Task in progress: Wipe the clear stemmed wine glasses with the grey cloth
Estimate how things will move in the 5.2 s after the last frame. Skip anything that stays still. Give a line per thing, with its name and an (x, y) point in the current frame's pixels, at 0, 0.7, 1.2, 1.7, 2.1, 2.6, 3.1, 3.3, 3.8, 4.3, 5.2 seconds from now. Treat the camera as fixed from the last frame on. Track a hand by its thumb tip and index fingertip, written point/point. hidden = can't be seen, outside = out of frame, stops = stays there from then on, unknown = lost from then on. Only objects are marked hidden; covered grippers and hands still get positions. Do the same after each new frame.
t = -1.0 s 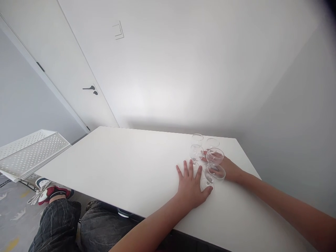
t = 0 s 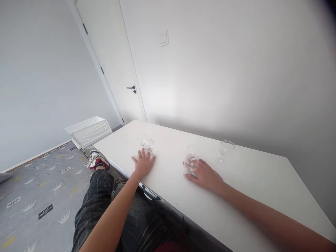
grey cloth: (193, 175) (177, 166) (167, 161) (214, 180) (214, 168) (193, 167) (154, 179) (155, 180) (151, 182) (151, 184) (166, 178)
clear stemmed wine glass: (225, 150) (225, 150) (225, 150) (225, 150) (223, 145) (200, 146) (149, 157) (151, 155) (149, 158) (146, 160) (147, 160)
clear stemmed wine glass: (149, 147) (140, 145) (141, 144) (140, 142) (141, 142) (140, 145) (143, 146) stops
clear stemmed wine glass: (144, 143) (134, 143) stops
clear stemmed wine glass: (191, 164) (151, 140) stops
clear stemmed wine glass: (191, 153) (155, 136) stops
left hand: (154, 157)/(149, 153) (146, 152)/(141, 148) (146, 151)/(141, 149) (147, 151)/(142, 149) (146, 151)/(142, 149) (145, 156)/(139, 150) (141, 170)/(137, 162) (141, 171)/(137, 163) (141, 173)/(137, 164) (141, 169)/(142, 166) (148, 165)/(142, 156)
right hand: (186, 176)/(183, 165) (150, 147)/(153, 144) (163, 160)/(163, 151) (211, 177)/(207, 166) (211, 165)/(210, 157) (191, 166)/(189, 158) (149, 182)/(145, 173) (150, 182)/(145, 173) (147, 184)/(142, 174) (147, 186)/(141, 180) (172, 169)/(170, 170)

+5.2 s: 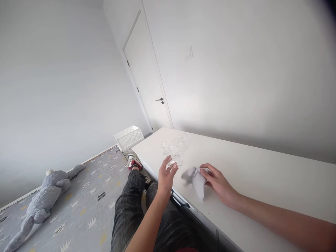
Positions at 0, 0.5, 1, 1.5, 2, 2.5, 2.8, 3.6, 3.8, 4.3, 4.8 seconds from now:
grey cloth: (195, 181) (205, 167) (205, 172) (202, 175) (204, 169) (201, 167) (205, 169) (198, 172) (203, 172) (206, 168) (196, 167)
clear stemmed wine glass: (175, 162) (190, 163) (195, 174) (194, 175) (195, 171) (193, 171) (195, 172) (195, 173) (197, 174) (197, 171) (195, 175)
left hand: (177, 164)/(171, 156) (188, 171)/(184, 161) (190, 183)/(186, 170) (191, 188)/(190, 174) (194, 176)/(186, 176) (195, 175)/(185, 177) (194, 175)/(186, 177) (195, 176)/(187, 178) (195, 177)/(187, 179) (195, 176)/(187, 177) (196, 179)/(189, 179)
right hand: (201, 171)/(199, 173) (212, 160)/(209, 164) (207, 165)/(206, 170) (201, 177)/(198, 160) (205, 174)/(198, 156) (206, 179)/(195, 160) (209, 175)/(198, 159) (208, 180)/(194, 165) (210, 177)/(198, 163) (211, 174)/(202, 160) (200, 173)/(193, 169)

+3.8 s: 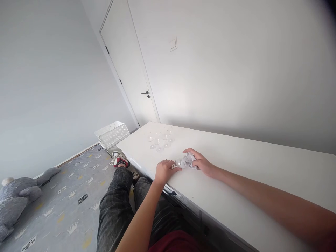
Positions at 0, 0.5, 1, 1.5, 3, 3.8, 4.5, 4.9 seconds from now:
grey cloth: (188, 161) (190, 158) (182, 157) (185, 163) hidden (194, 153) (186, 158) (183, 167)
clear stemmed wine glass: (182, 163) (182, 161) (180, 165) (180, 163) (189, 156) (190, 156) (181, 153) (176, 156)
left hand: (180, 167)/(173, 170) (180, 166)/(173, 168) (181, 168)/(175, 169) (180, 167)/(174, 169) (188, 164)/(187, 171) (187, 164)/(186, 172) (184, 161)/(187, 167) (182, 161)/(184, 159)
right hand: (194, 165)/(183, 153) (195, 162)/(186, 150) (185, 162)/(178, 159) (188, 156)/(181, 154) unknown

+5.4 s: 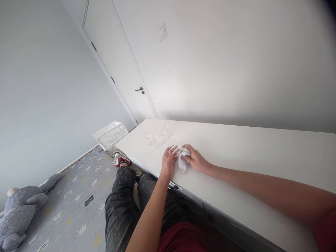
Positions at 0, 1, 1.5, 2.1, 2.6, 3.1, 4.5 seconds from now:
grey cloth: (183, 159) (204, 146) (217, 142) (204, 136) (187, 154) (195, 142) (192, 151)
left hand: (173, 150)/(175, 146) (171, 146)/(172, 150) (171, 146)/(173, 150) (170, 147)/(171, 147) (181, 154)/(176, 148) (182, 155)/(177, 148) (177, 155)/(168, 146)
right hand: (183, 155)/(183, 149) (193, 134)/(203, 143) (206, 129)/(211, 134) (197, 132)/(202, 133) (184, 158)/(186, 161) (191, 137)/(192, 137) (190, 139)/(188, 142)

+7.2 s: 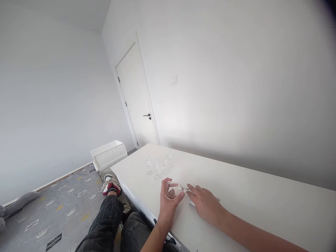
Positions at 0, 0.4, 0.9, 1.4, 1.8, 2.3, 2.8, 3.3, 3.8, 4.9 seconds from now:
grey cloth: (192, 200) (195, 199) (206, 187) (214, 183) (215, 185) (222, 194) (197, 195) (193, 192) (193, 175) (184, 192)
clear stemmed wine glass: (176, 190) (181, 186) (194, 168) (206, 163) (207, 164) (214, 169) stops
clear stemmed wine glass: (156, 169) (156, 169) (156, 169) (156, 169) (159, 166) (164, 167) (176, 181) (176, 184) (178, 186) (183, 190)
left hand: (183, 192)/(173, 181) (188, 193)/(176, 175) (177, 182)/(174, 179) (155, 172)/(154, 172) (155, 169)/(157, 167) (156, 173)/(160, 173) (168, 179)/(168, 178) (168, 179)/(169, 182) (173, 183)/(172, 181) (175, 184)/(177, 180)
right hand: (197, 199)/(189, 196) (198, 198)/(188, 197) (205, 191)/(197, 191) (210, 183)/(204, 180) (210, 186)/(205, 183) (215, 192)/(209, 190) (196, 178)/(195, 185) (200, 181)/(199, 182) (197, 180)/(195, 178) (188, 201)/(180, 182)

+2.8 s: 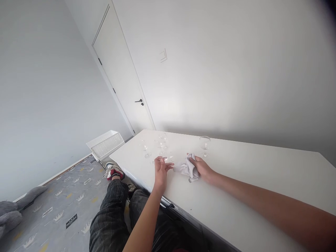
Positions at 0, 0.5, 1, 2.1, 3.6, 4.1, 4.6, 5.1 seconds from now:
grey cloth: (190, 169) (187, 167) (185, 152) (178, 168) (181, 165) (189, 157) (186, 159) (186, 148)
clear stemmed wine glass: (169, 160) (169, 163) (171, 164) (175, 166) (177, 163) (182, 156) (179, 162) (178, 168)
left hand: (162, 159)/(163, 158) (163, 159)/(164, 161) (168, 162)/(167, 160) (169, 162)/(171, 159) (171, 163)/(171, 159) (173, 165)/(172, 164) (171, 166)/(173, 168) (177, 172)/(176, 177)
right hand: (188, 155)/(188, 161) (192, 156)/(191, 158) (189, 156)/(188, 155) (181, 175)/(174, 160) (184, 165)/(180, 154) (187, 159)/(187, 155) (184, 161)/(187, 147) (190, 161)/(182, 158)

